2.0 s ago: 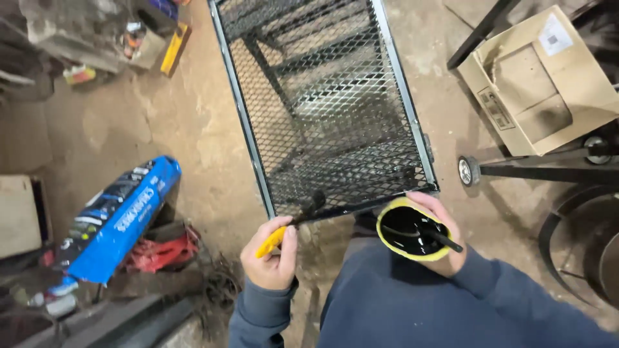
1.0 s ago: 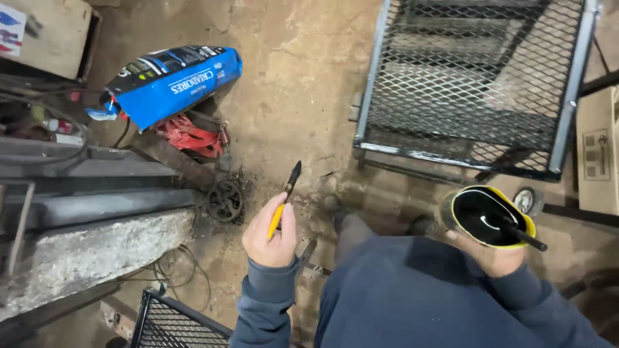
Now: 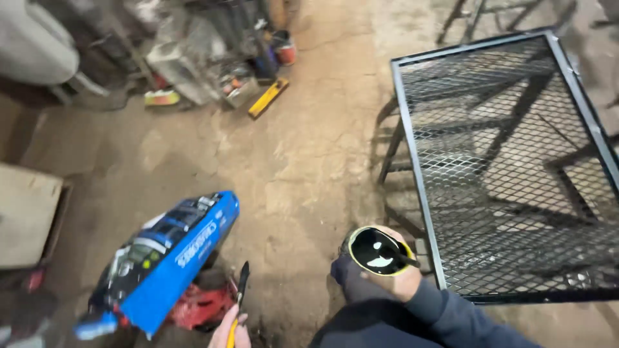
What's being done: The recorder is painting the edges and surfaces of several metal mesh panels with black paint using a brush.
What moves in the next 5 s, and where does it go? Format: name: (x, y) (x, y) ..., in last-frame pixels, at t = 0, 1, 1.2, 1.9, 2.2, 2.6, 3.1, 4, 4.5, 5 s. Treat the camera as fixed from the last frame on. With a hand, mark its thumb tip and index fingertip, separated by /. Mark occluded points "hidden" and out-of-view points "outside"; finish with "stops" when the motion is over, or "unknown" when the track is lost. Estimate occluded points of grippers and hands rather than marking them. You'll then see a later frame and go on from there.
yellow-handled paintbrush: (238, 307) (357, 106) (397, 87) (536, 183) (604, 251) outside (602, 281) (536, 171) (509, 104) (502, 101)
yellow can of black paint with stir stick: (377, 250) (414, 175) (404, 181) (443, 246) (425, 284) (378, 313) (414, 309) (440, 245) (445, 166) (439, 150)
left hand: (239, 314)/(243, 311) (357, 99)/(355, 108) (390, 85)/(400, 81) (534, 177)/(538, 184) (595, 248)/(603, 252) (614, 274)/outside (596, 280)/(604, 279) (524, 160)/(539, 167) (501, 103)/(525, 106) (492, 104)/(512, 103)
right hand: (363, 274)/(375, 229) (388, 168)/(433, 175) (380, 168)/(425, 182) (425, 220)/(474, 250) (409, 253)/(456, 294) (395, 303)/(400, 318) (408, 278)/(439, 312) (435, 219)/(464, 258) (432, 153)/(469, 186) (425, 137)/(464, 167)

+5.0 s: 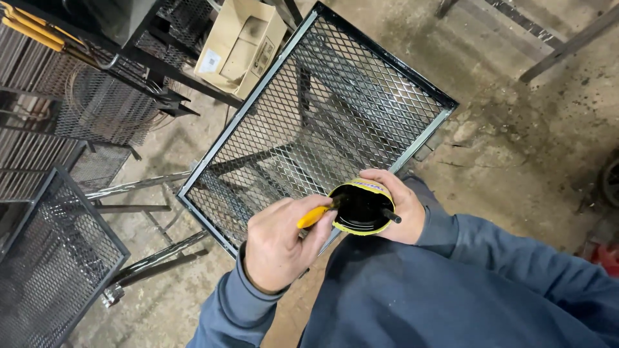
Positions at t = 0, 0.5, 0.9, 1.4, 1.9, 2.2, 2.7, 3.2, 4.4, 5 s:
yellow-handled paintbrush: (327, 209) (325, 213) (317, 218) (275, 166) (305, 62) (303, 42) (305, 37) (295, 47) (296, 53) (267, 76)
yellow can of black paint with stir stick: (362, 207) (360, 210) (361, 209) (386, 174) (450, 158) (464, 146) (456, 132) (459, 141) (451, 129) (446, 135)
left hand: (332, 214)/(326, 201) (333, 218)/(326, 205) (320, 223)/(312, 208) (244, 177)/(257, 168) (306, 66)/(303, 60) (304, 46)/(301, 43) (307, 41)/(303, 37) (299, 50)/(295, 43) (298, 55)/(292, 57) (271, 75)/(268, 73)
right hand: (360, 229)/(360, 175) (359, 232)/(361, 178) (361, 231)/(362, 176) (375, 199)/(376, 144) (439, 150)/(433, 127) (453, 136)/(449, 117) (441, 133)/(441, 106) (446, 135)/(444, 116) (435, 133)/(436, 103) (431, 138)/(431, 110)

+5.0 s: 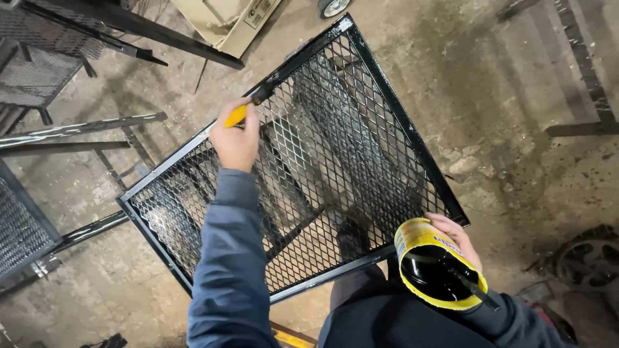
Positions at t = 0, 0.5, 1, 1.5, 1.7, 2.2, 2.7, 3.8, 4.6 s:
yellow-handled paintbrush: (249, 103) (274, 83) (312, 58) (232, 150) (233, 256) outside outside (241, 196) (211, 145)
yellow can of black paint with stir stick: (438, 266) (442, 266) (447, 268) (431, 279) (399, 283) (334, 328) (318, 346) (378, 294) (407, 253)
left hand: (255, 104)/(251, 98) (272, 88)/(270, 78) (314, 65)/(311, 56) (233, 154)/(230, 144) (225, 267)/(222, 250) outside outside (237, 202)/(234, 189) (217, 138)/(211, 136)
right hand: (421, 256)/(435, 225) (423, 258)/(436, 224) (430, 257)/(441, 225) (403, 289)/(429, 238) (382, 313)/(404, 245) (325, 342)/(343, 299) outside/(328, 315) (356, 313)/(377, 258) (391, 259)/(402, 212)

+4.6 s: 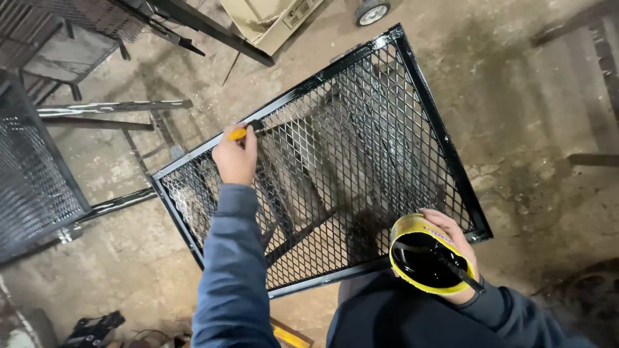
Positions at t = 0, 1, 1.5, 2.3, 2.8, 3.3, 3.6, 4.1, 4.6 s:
yellow-handled paintbrush: (245, 130) (240, 119) (296, 88) (312, 86) (302, 99) (285, 100) (218, 152) (219, 334) outside
yellow can of black paint with stir stick: (430, 255) (443, 251) (444, 254) (448, 252) (450, 255) (451, 253) (433, 259) (356, 302) (309, 339)
left hand: (252, 124)/(245, 121) (245, 119)/(242, 114) (298, 90)/(295, 86) (314, 90)/(312, 81) (307, 100)/(304, 91) (291, 99)/(289, 93) (219, 153)/(216, 149) (215, 335)/(209, 322) outside
right hand: (414, 259)/(429, 215) (418, 263)/(443, 211) (428, 259)/(443, 216) (424, 263)/(448, 212) (428, 256)/(450, 213) (427, 257)/(446, 214) (415, 270)/(432, 220) (344, 321)/(365, 268) outside/(321, 308)

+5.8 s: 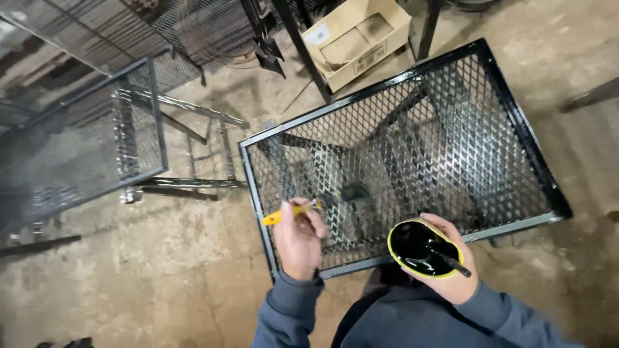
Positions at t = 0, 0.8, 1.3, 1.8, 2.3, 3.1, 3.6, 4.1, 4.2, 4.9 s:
yellow-handled paintbrush: (311, 206) (317, 125) (362, 115) (316, 126) (306, 128) (301, 129) (379, 104) (335, 113) (307, 126) (304, 234)
yellow can of black paint with stir stick: (425, 248) (478, 231) (488, 219) (489, 211) (488, 208) (461, 218) (482, 217) (496, 214) (484, 217) (372, 233)
left hand: (287, 202)/(305, 201) (315, 124)/(315, 121) (364, 115)/(356, 109) (319, 123)/(319, 120) (308, 128)/(306, 124) (303, 127)/(303, 124) (384, 107)/(375, 104) (339, 112)/(336, 108) (309, 125)/(307, 122) (301, 237)/(301, 218)
right hand: (405, 268)/(424, 217) (454, 247)/(468, 200) (464, 239)/(476, 191) (466, 232)/(475, 184) (466, 231)/(474, 184) (438, 238)/(452, 191) (457, 238)/(474, 192) (468, 232)/(490, 186) (456, 236)/(477, 191) (357, 250)/(380, 208)

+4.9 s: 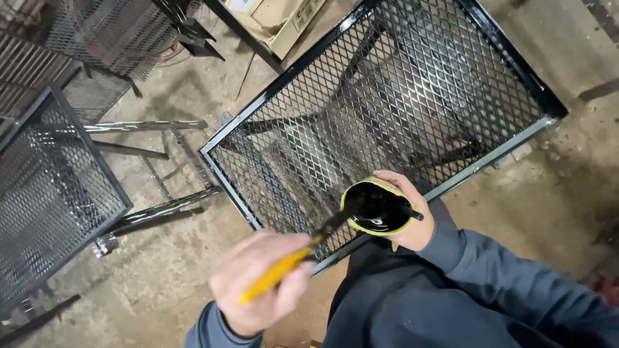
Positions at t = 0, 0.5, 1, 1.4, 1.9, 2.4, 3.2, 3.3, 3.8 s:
yellow-handled paintbrush: (308, 251) (328, 257) (328, 248) (328, 244) (263, 192) (256, 124) (307, 81) (290, 92) (215, 159)
yellow can of black paint with stir stick: (376, 206) (363, 228) (361, 228) (362, 226) (386, 201) (421, 187) (435, 163) (432, 164) (402, 179)
left hand: (305, 254)/(297, 235) (341, 262)/(331, 241) (340, 255)/(329, 234) (338, 250)/(329, 229) (240, 203)/(250, 195) (247, 130)/(249, 124) (310, 83)/(305, 77) (290, 94)/(287, 89) (219, 155)/(215, 153)
right hand: (366, 229)/(376, 175) (358, 251)/(363, 192) (355, 252)/(362, 192) (356, 249)/(362, 190) (376, 226)/(380, 171) (403, 213)/(410, 159) (417, 191)/(419, 141) (415, 193)/(416, 144) (387, 207)/(387, 159)

